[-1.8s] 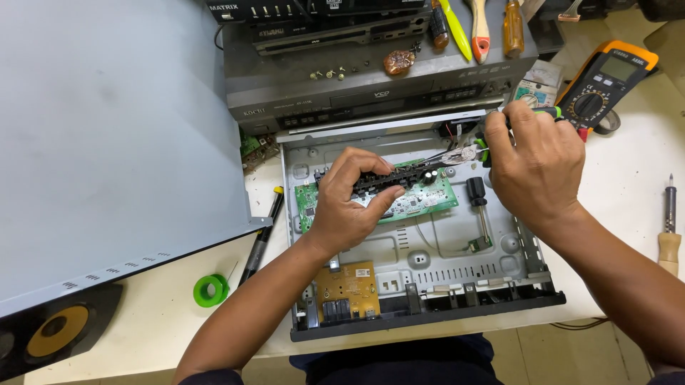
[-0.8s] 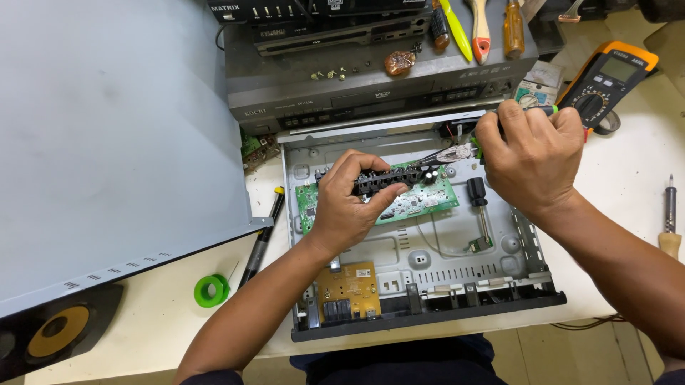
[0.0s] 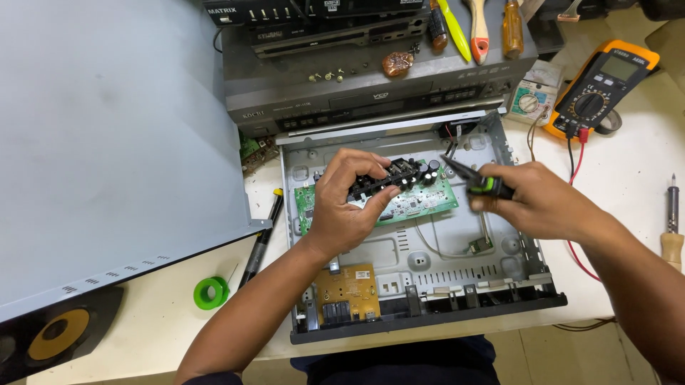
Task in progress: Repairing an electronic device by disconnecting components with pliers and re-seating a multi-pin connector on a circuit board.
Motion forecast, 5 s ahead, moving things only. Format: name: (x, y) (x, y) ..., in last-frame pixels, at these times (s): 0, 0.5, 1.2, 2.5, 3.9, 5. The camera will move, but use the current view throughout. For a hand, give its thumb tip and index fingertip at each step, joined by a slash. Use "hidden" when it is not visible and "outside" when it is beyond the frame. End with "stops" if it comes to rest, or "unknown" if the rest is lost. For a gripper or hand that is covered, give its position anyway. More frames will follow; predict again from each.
green-handled needle-nose pliers: (487, 186) (484, 167) (481, 167) (481, 167) (483, 167) (477, 173)
right hand: (473, 205)/(475, 206) (508, 156)/(495, 145) (517, 152)/(498, 153) (517, 145)/(498, 147) (525, 142)/(502, 142) (514, 151)/(489, 141)

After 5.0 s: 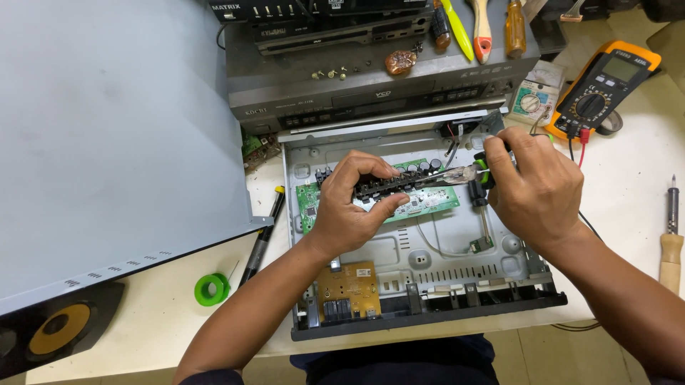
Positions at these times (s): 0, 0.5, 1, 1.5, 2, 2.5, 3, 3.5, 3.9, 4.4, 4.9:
green-handled needle-nose pliers: (479, 172) (465, 168) (464, 168) (462, 170) (461, 171) (460, 168) (461, 170) (464, 162) (466, 163) (465, 166) (468, 169)
right hand: (517, 151)/(492, 140) (501, 145)/(479, 136) (501, 149)/(478, 141) (500, 162)/(476, 144) (495, 151)/(478, 152) (487, 130)/(479, 142) (493, 140)/(485, 154) (485, 126)/(479, 125) (498, 128)/(487, 138) (495, 131)/(485, 141) (502, 138)/(490, 147)

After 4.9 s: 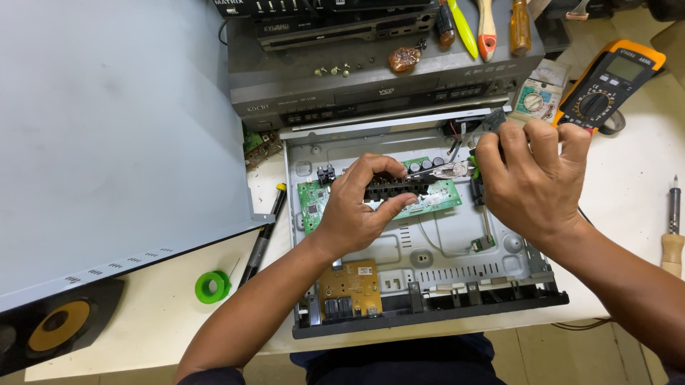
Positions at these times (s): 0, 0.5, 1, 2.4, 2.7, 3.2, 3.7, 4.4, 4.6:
green-handled needle-nose pliers: (472, 168) (473, 160) (459, 164) (458, 165) (457, 166) (456, 167) (456, 165) (454, 164) (449, 166)
right hand: (507, 137)/(495, 146) (516, 127)/(493, 126) (496, 137)/(480, 131) (497, 145)/(479, 139) (495, 149)/(479, 138) (495, 157)/(477, 144) (497, 143)/(482, 145) (494, 151)/(471, 136) (491, 145)/(466, 137)

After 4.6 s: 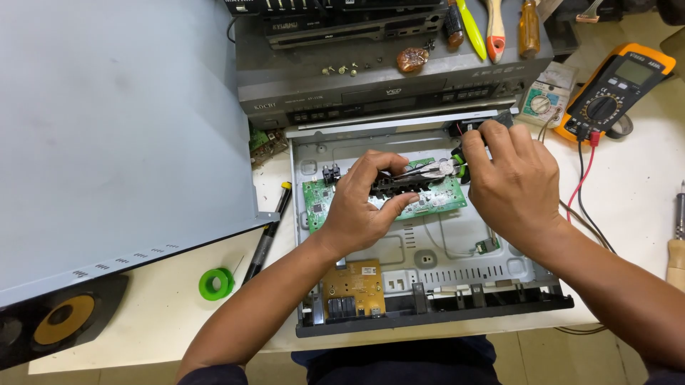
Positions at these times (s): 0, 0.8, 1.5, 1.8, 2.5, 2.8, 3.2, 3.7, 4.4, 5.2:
green-handled needle-nose pliers: (457, 167) (476, 166) (611, 209) (592, 203) (607, 219) stops
black multi-pin terminal connector: (400, 185) (399, 183) (404, 173) (406, 173) (485, 157) (476, 159) (491, 156) (551, 186) (539, 191) (459, 180)
green circuit board: (405, 212) (405, 212) (405, 212) (405, 212) (405, 212) (405, 212) (405, 212) (403, 211) (408, 206) (419, 146)
left hand: (416, 197)/(404, 165) (414, 193)/(400, 173) (410, 186)/(403, 177) (412, 187)/(402, 168) (411, 231)/(405, 155) (393, 228)/(398, 159) (413, 233)/(409, 150) (434, 213)/(441, 142) (432, 228)/(446, 141) (434, 100)/(330, 78)
right hand: (499, 146)/(474, 138) (488, 156)/(486, 141) (588, 220)/(629, 212) (581, 201)/(606, 185) (498, 178)/(488, 156) (486, 181)/(475, 160) (498, 172)/(489, 151) (555, 210)/(551, 189) (543, 214)/(537, 192) (458, 215)/(450, 166)

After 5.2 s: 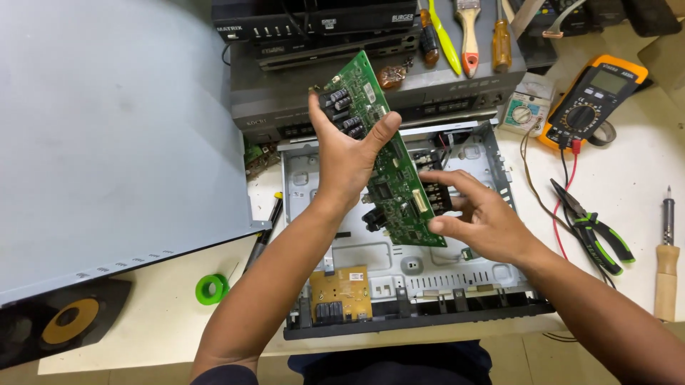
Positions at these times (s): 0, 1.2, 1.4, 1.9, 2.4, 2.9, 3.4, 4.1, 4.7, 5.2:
black multi-pin terminal connector: (433, 187) (394, 191) (363, 204) (353, 197) (360, 201) (358, 201) (363, 177) (338, 194) stops
green circuit board: (383, 155) (387, 167) (382, 170) (374, 170) (376, 171) (370, 173) (357, 184) (359, 167) (355, 168) (350, 168)
left hand: (397, 113)/(310, 94) (320, 164)/(329, 151) (319, 165)/(308, 137) (312, 166)/(338, 163) (331, 181)/(337, 171) (330, 182)/(336, 171) (332, 187)/(335, 167) (321, 175)/(336, 168) stops
right hand: (433, 220)/(425, 174) (416, 210)/(404, 186) (386, 208)/(376, 189) (377, 196)/(370, 182) (383, 196)/(374, 190) (386, 191)/(370, 193) (367, 188)/(372, 170) (358, 192)/(338, 194) (358, 189)/(343, 191) (362, 188)/(344, 192)

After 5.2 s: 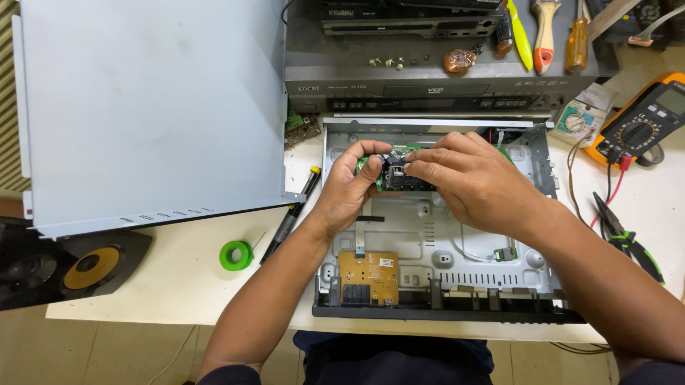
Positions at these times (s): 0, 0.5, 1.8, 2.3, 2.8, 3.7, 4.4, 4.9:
green circuit board: (411, 151) (411, 151) (410, 149) (406, 147) (397, 151) stops
right hand: (429, 172)/(408, 174) (425, 174)/(405, 176) (419, 178)/(399, 183) (419, 168)/(403, 175) (417, 161)/(399, 171) (429, 166)/(400, 171) (429, 173)/(407, 174) (425, 174)/(408, 174)

